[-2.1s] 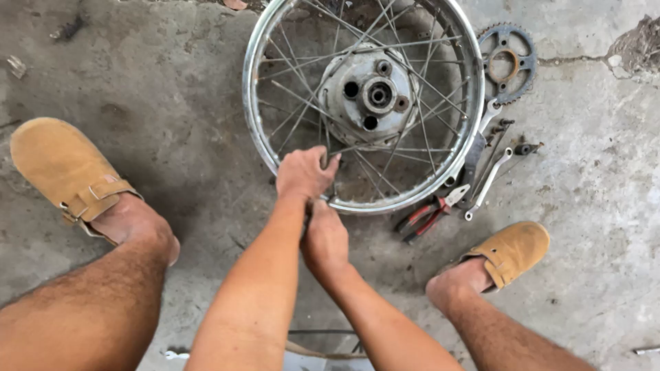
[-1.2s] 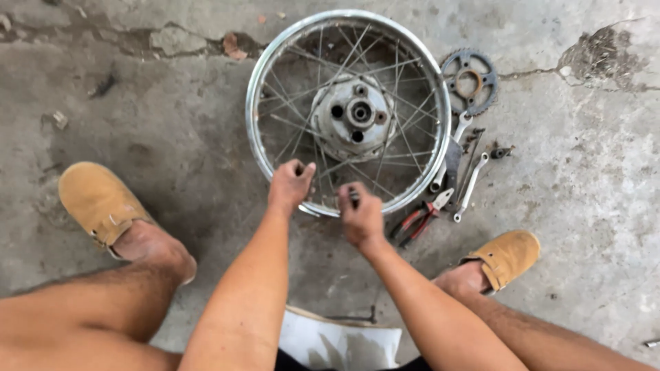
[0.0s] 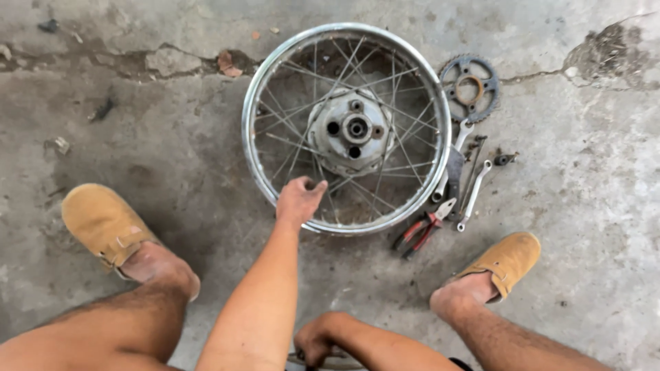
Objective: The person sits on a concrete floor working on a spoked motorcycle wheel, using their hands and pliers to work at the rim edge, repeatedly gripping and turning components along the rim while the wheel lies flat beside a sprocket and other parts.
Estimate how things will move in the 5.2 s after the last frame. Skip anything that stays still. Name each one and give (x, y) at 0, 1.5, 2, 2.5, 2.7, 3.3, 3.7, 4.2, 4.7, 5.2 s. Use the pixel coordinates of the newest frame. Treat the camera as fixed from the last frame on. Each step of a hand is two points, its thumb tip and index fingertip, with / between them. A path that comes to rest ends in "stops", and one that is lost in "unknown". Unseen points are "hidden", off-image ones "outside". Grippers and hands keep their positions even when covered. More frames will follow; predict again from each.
small dark metal hand tool: hidden (409, 199) (393, 211) (391, 215) (396, 218) (375, 235) (385, 225) (371, 235) (359, 236) (375, 232)
left hand: (322, 184)/(313, 189) (350, 224)/(345, 213) (341, 237)/(332, 217) (345, 237)/(336, 222) (346, 239)/(338, 223) (353, 243)/(337, 227) (355, 242)/(339, 225) (354, 243)/(339, 226) (345, 241)/(340, 226) (351, 243)/(337, 226)
right hand: (308, 349)/(309, 338) (420, 179)/(410, 186) (395, 192)/(393, 197) (394, 209)/(398, 208) (384, 215)/(393, 224) (376, 243)/(390, 251) (389, 225)/(390, 244) (373, 233)/(377, 239) (353, 240)/(351, 253) (375, 237)/(388, 246)

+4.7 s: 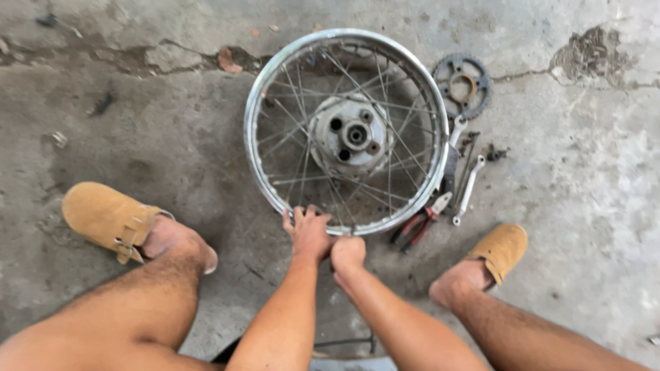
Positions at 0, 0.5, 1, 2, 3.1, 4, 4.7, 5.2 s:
small dark metal hand tool: (351, 233) (367, 228) (371, 224) (366, 225) (363, 232) (359, 229) (360, 222) (350, 224)
right hand: (345, 237)/(343, 250) (367, 232)/(379, 242) (372, 223)/(378, 222) (369, 225)/(373, 226) (359, 230)/(356, 238) (362, 235)/(360, 244) (356, 228)/(353, 239) (352, 224)/(349, 238)

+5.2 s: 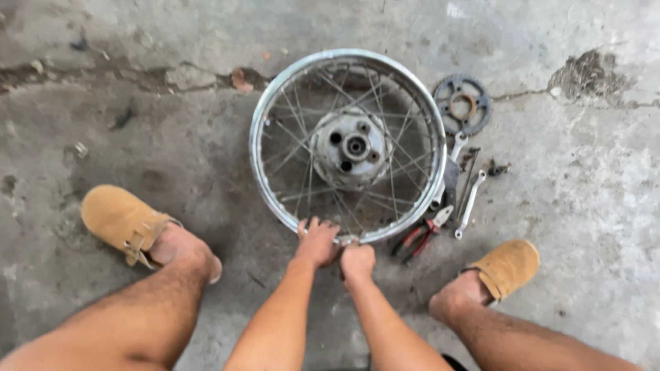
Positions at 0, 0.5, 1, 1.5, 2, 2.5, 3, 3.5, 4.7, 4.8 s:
spoked motorcycle wheel: (349, 146) (341, 149) (341, 149) (341, 146) (343, 147) (344, 145) (343, 150) (344, 152) (342, 157) (342, 159)
small dark metal hand tool: (353, 241) (379, 233) (377, 223) (360, 238) (374, 231) (368, 232) (360, 242) (365, 240) (363, 249) (363, 250)
left hand: (341, 245)/(338, 231) (345, 249)/(335, 236) (348, 248)/(337, 236) (347, 247)/(338, 235) (348, 248)/(340, 236) (348, 247)/(342, 236) (337, 244)/(341, 240) (344, 238)/(299, 202) (292, 209)/(263, 226) (293, 212)/(263, 226)
right hand: (354, 241)/(351, 256) (386, 233)/(389, 236) (379, 222)/(382, 221) (353, 250)/(360, 254) (385, 231)/(386, 232) (354, 247)/(369, 246) (349, 248)/(358, 241) (358, 244)/(358, 243) (361, 253)/(361, 251) (361, 255)/(361, 252)

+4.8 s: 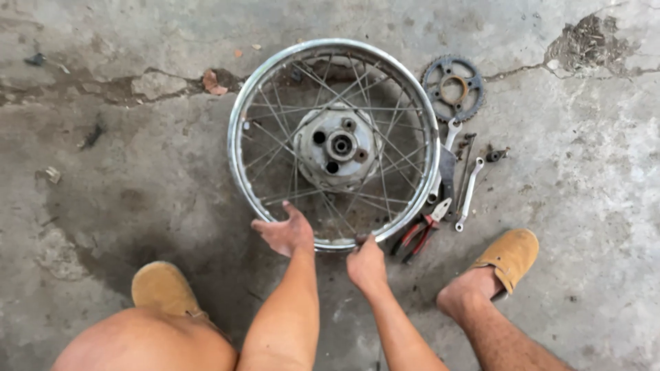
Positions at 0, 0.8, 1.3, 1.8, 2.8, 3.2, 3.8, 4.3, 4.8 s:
small dark metal hand tool: (360, 241) (353, 246) (376, 241) (375, 238) (356, 249) (359, 249) (368, 243) (369, 242) (353, 250)
left hand: (285, 205)/(255, 222) (281, 212)/(268, 233) (280, 217)/(269, 238) (279, 218)/(269, 238) (284, 218)/(275, 239) (281, 221)/(277, 239) stops
right hand: (359, 247)/(358, 243) (347, 252)/(352, 248) (375, 246)/(375, 242) (377, 236)/(380, 236) (350, 254)/(357, 252) (355, 254)/(357, 253) (377, 239)/(376, 239) (374, 238)/(375, 237) (348, 258)/(355, 255)

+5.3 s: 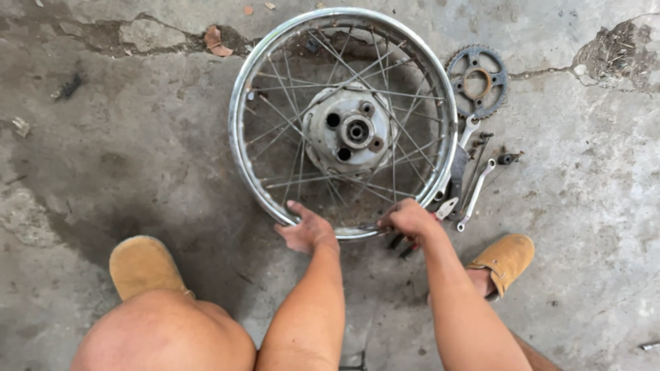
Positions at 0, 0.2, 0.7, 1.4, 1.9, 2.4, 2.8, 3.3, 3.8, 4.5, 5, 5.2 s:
small dark metal hand tool: (375, 227) (379, 221) (376, 222) (354, 233) (379, 222) (363, 236) (358, 237) (378, 229) (375, 220) (358, 242) (359, 241) (353, 238)
right hand: (382, 224)/(380, 222) (381, 220)/(381, 217) (378, 219)/(386, 219) (348, 234)/(360, 248) (386, 223)/(388, 222) (366, 251)/(370, 248) (347, 245)/(359, 234) (383, 230)/(382, 228) (373, 224)/(385, 221) (361, 237)/(351, 254) (358, 242)/(353, 257) (352, 236)/(342, 248)

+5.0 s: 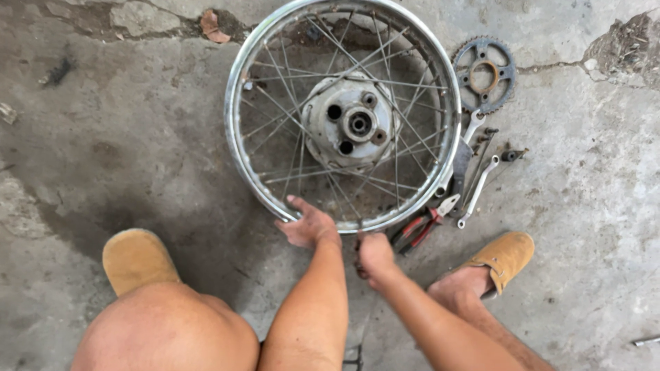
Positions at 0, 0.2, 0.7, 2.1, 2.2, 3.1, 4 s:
small dark metal hand tool: (360, 236) (354, 233) (376, 226) (363, 231) (375, 229) (379, 223) (385, 221)
right hand: (360, 237)/(354, 252) (353, 230)/(342, 243) (384, 230)/(390, 234) (369, 241)/(374, 239) (386, 235)/(391, 237) (387, 228)/(390, 225) (391, 224)/(391, 221)

